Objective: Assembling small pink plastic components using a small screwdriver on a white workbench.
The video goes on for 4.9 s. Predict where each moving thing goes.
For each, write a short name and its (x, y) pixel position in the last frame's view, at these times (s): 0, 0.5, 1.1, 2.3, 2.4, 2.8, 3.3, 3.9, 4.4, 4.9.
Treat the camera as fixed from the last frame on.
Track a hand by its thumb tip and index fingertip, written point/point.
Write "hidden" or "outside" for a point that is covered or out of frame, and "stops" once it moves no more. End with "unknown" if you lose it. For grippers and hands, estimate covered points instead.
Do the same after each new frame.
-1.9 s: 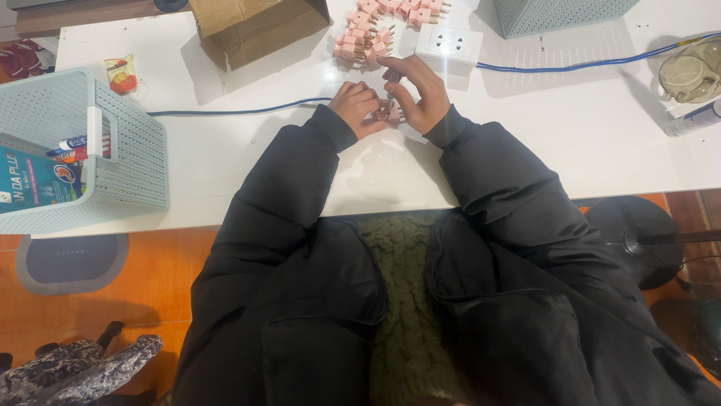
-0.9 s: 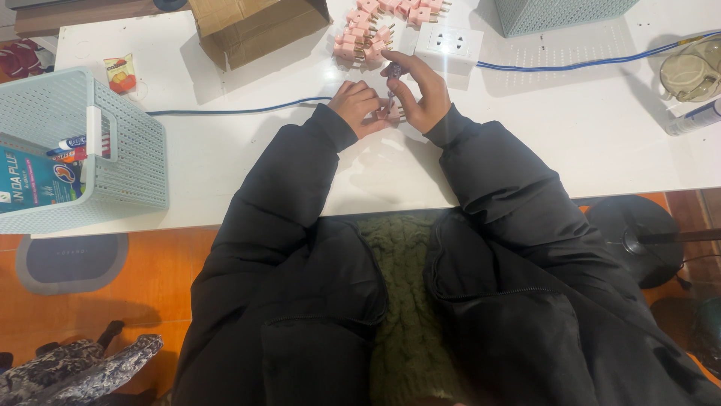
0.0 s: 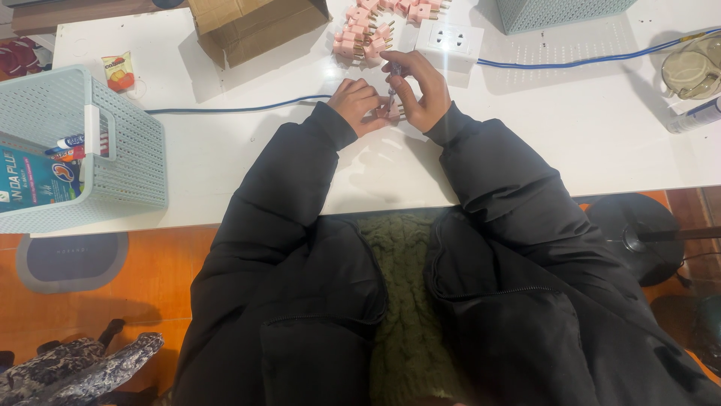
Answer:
pink two-pin plug: (391, 111) (391, 111) (391, 112) (386, 97) (381, 96) (367, 80) (334, 59) (339, 64) stops
small clear-handled screwdriver: (395, 77) (395, 76) (391, 80) (427, 57) (428, 58) (428, 70) (404, 117) (398, 112) stops
left hand: (389, 120)/(383, 110) (391, 119)/(382, 111) (391, 120)/(384, 109) (377, 91)/(386, 92) (370, 84)/(384, 84) (351, 63)/(344, 43) (313, 50)/(292, 25) (317, 54)/(312, 39) (318, 55)/(315, 43) (319, 59)/(321, 44)
right hand: (395, 75)/(382, 56) (397, 74)/(383, 56) (384, 81)/(379, 61) (441, 45)/(439, 23) (445, 42)/(445, 16) (408, 75)/(410, 66) (393, 122)/(379, 116) (389, 113)/(376, 107) stops

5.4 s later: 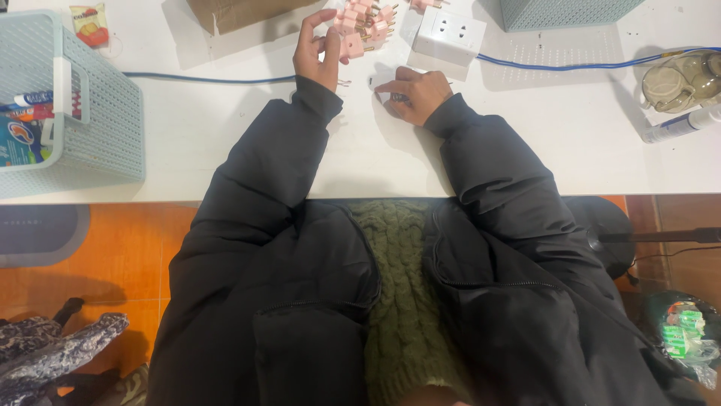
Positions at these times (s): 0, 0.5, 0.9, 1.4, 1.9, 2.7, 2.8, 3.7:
pink two-pin plug: (351, 45) (354, 46) (355, 44) (357, 46) (383, 71) (390, 80) (390, 84) (411, 75)
small clear-handled screwdriver: (400, 97) (399, 96) (403, 92) (411, 81) (416, 79) (417, 82) (417, 84) (508, 222)
left hand: (332, 33)/(336, 18) (336, 34)/(341, 19) (336, 31)/(340, 16) (338, 33)/(349, 26) (371, 52)/(381, 52) (383, 91)/(391, 70) (385, 94)/(391, 71) (337, 207)/(344, 199)
right hand: (391, 99)/(378, 91) (390, 99)/(378, 93) (395, 95)/(382, 85) (408, 78)/(390, 71) (385, 85)/(391, 60) (391, 93)/(394, 73) (391, 95)/(395, 77) (491, 234)/(499, 236)

